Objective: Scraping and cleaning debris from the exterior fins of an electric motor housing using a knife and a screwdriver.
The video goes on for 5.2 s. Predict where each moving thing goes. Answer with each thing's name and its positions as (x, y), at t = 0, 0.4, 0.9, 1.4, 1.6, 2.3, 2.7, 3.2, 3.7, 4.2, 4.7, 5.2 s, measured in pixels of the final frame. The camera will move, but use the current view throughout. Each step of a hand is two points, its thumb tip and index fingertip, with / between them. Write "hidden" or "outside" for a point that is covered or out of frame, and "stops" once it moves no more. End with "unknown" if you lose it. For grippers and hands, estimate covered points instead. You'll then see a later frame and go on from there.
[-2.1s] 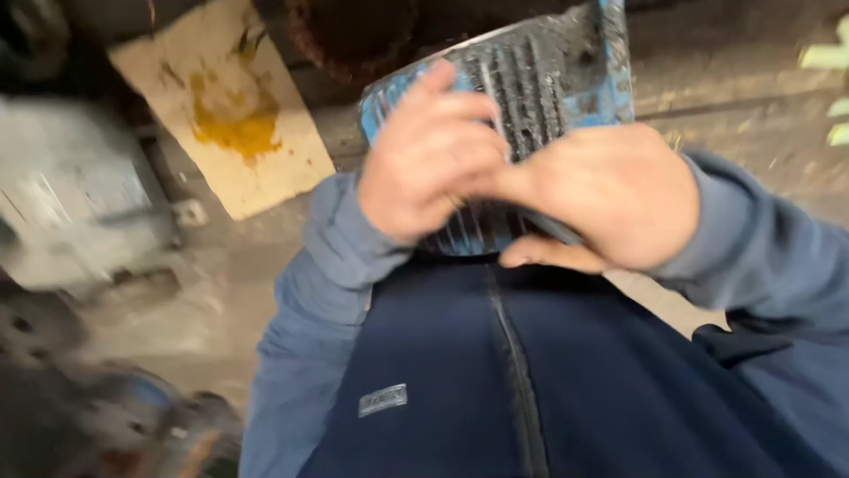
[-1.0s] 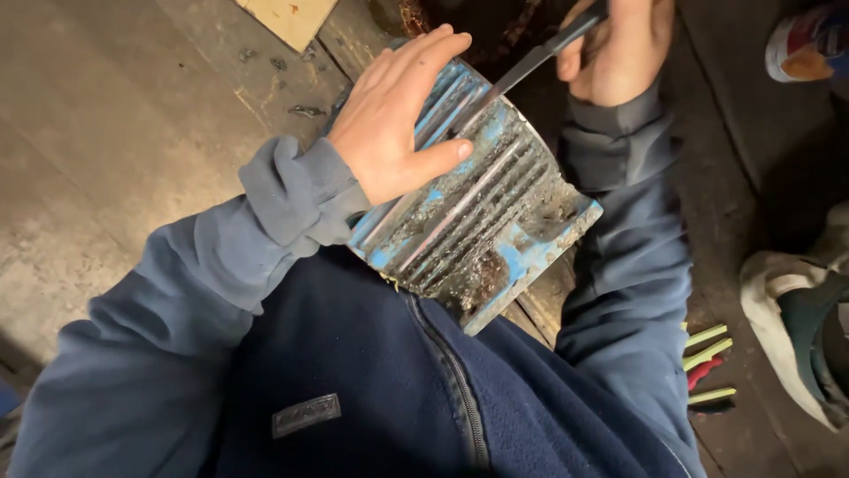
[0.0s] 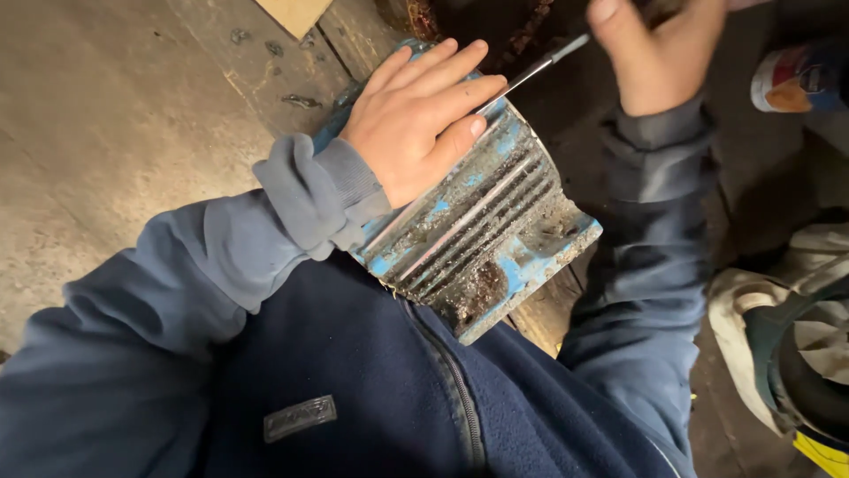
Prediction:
black-handled knife: (548, 60) (564, 81) (539, 76) (523, 87) (528, 83) (537, 79) (538, 87) (539, 57) (541, 62) (537, 75) stops
left hand: (476, 132)/(497, 81) (457, 159)/(470, 67) (438, 183)/(445, 76) (435, 188)/(445, 78) (434, 189)/(443, 81) (431, 184)/(446, 79) (429, 184)/(446, 86) (433, 172)/(444, 78) (430, 172)/(442, 80) (434, 174)/(449, 83) (433, 175)/(451, 82) (435, 181)/(456, 84)
right hand: (622, 13)/outside (557, 92)/(610, 70) (548, 93)/(617, 39) (525, 95)/(603, 48) (536, 92)/(606, 39) (534, 101)/(607, 47) (529, 111)/(605, 58) (542, 80)/(611, 10) (531, 87)/(604, 26) (533, 96)/(600, 37) (526, 101)/(596, 42) (538, 97)/(606, 41)

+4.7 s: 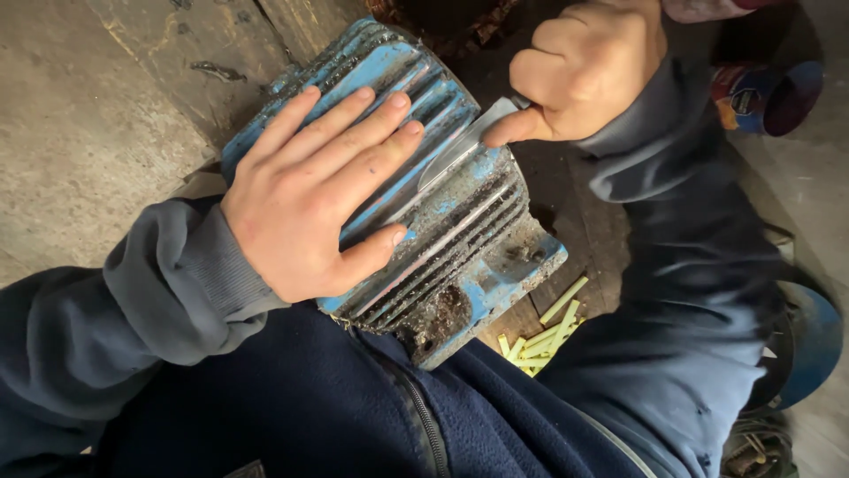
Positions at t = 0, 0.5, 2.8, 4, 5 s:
black-handled knife: (499, 112) (504, 109) hidden (242, 424) (264, 437)
left hand: (393, 226)/(414, 126) (396, 233)/(420, 130) (332, 207)/(373, 179) (209, 417)/(308, 424) (179, 422)/(308, 422)

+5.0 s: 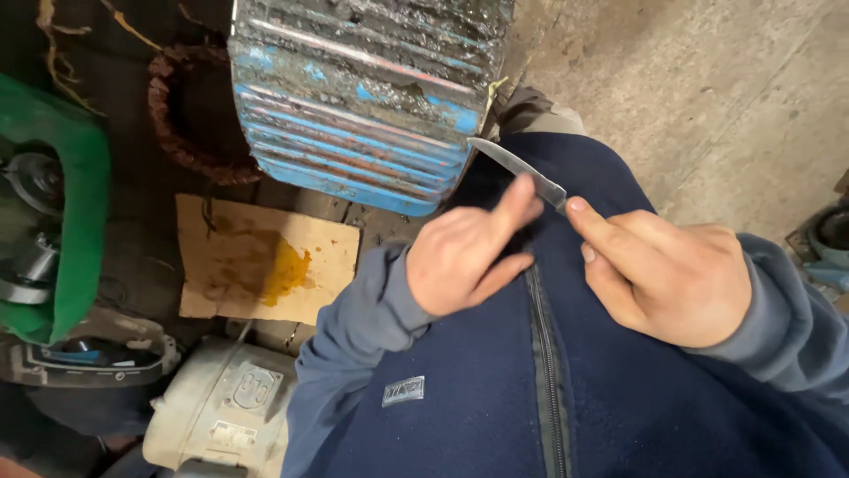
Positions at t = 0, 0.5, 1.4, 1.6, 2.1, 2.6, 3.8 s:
black-handled knife: (553, 194) (549, 196) (522, 183) (501, 177) hidden hidden hidden
left hand: (522, 258)/(516, 175) (484, 251)/(489, 231) (484, 247)/(489, 228) (481, 245)/(486, 227) (489, 238)/(484, 227) (485, 239)/(488, 225) (474, 235)/(468, 197)
right hand: (594, 250)/(570, 203) (593, 248)/(568, 203) (567, 238)/(536, 191) (562, 235)/(513, 186) (486, 245)/(450, 179) (379, 139)/(339, 91) outside

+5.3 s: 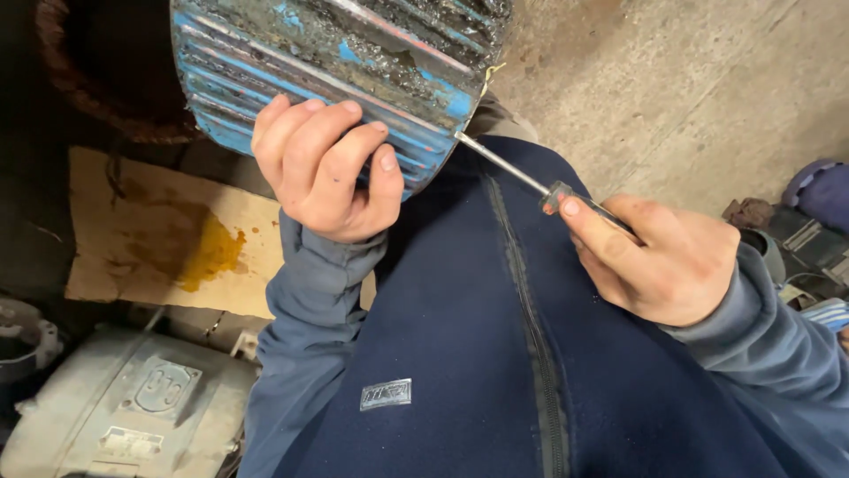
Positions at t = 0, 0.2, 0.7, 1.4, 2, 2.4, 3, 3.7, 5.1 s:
flathead screwdriver: (550, 195) (551, 193) (546, 201) (554, 185) (527, 164) (513, 158) (488, 159) (463, 149) (612, 112)
left hand: (390, 144)/(379, 128) (395, 144)/(383, 132) (405, 135)/(384, 123) (416, 151)/(397, 155) (418, 165)/(425, 169) (426, 172)/(431, 175) (449, 190)/(433, 172) (456, 196)/(437, 180) (252, 45)/outside
right hand: (581, 230)/(566, 203) (586, 223)/(566, 202) (604, 239)/(552, 208) (632, 206)/(568, 184) (598, 182)/(539, 165) (578, 172)/(526, 154) (555, 178)/(499, 161) (536, 169)/(481, 159) (640, 129)/(649, 77)

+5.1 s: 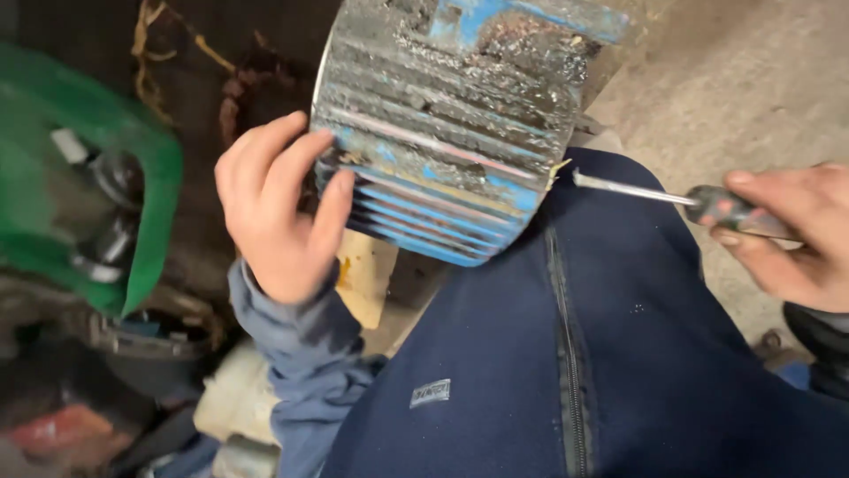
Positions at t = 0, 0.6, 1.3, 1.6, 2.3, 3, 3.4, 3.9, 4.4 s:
flathead screwdriver: (692, 202) (714, 138) (680, 134) (642, 139) (660, 183) (673, 238) (642, 228) (544, 182) (621, 235)
small dark clump of grime: hidden (327, 130) (378, 265) (411, 264) hidden hidden hidden hidden hidden
left hand: (343, 179)/(319, 154) (330, 146)/(311, 113) (375, 274)/(371, 266) (405, 269)/(401, 259) (478, 270)/(475, 264) (481, 220)/(434, 168) (486, 212)/(440, 161) (485, 216)/(446, 166) (480, 220)/(441, 172)
right hand: (727, 220)/(737, 173) (747, 164)/(759, 117) (707, 145)/(694, 104) (674, 149)/(656, 110) (706, 215)/(703, 175) (711, 280)/(692, 241) (720, 261)/(665, 233) (611, 211)/(556, 175) (703, 268)/(638, 240)

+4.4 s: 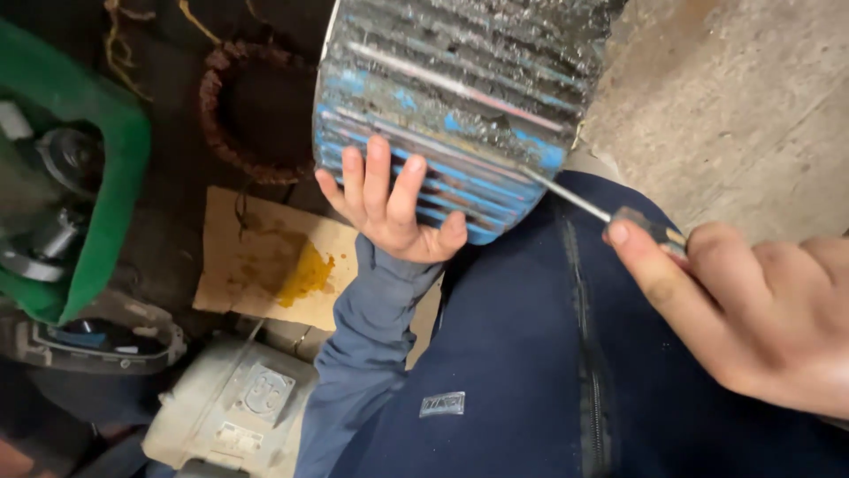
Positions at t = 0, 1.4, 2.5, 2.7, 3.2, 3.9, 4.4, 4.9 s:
flathead screwdriver: (613, 220) (489, 170) (480, 147) (500, 137) (542, 175) (513, 213) (478, 173) (488, 129)
left hand: (461, 211)/(419, 157) (447, 214)/(412, 161) (459, 209)/(430, 152) (458, 201)/(432, 147) (447, 203)/(420, 154) (439, 238)/(405, 191) (415, 224)/(380, 169) (393, 192)/(344, 149)
right hand: (701, 252)/(632, 224) (589, 217)/(526, 178) (583, 206)/(494, 150) (586, 208)/(508, 145) (591, 208)/(554, 178) (570, 240)/(505, 214) (557, 187)/(492, 174) (555, 178)/(485, 129)

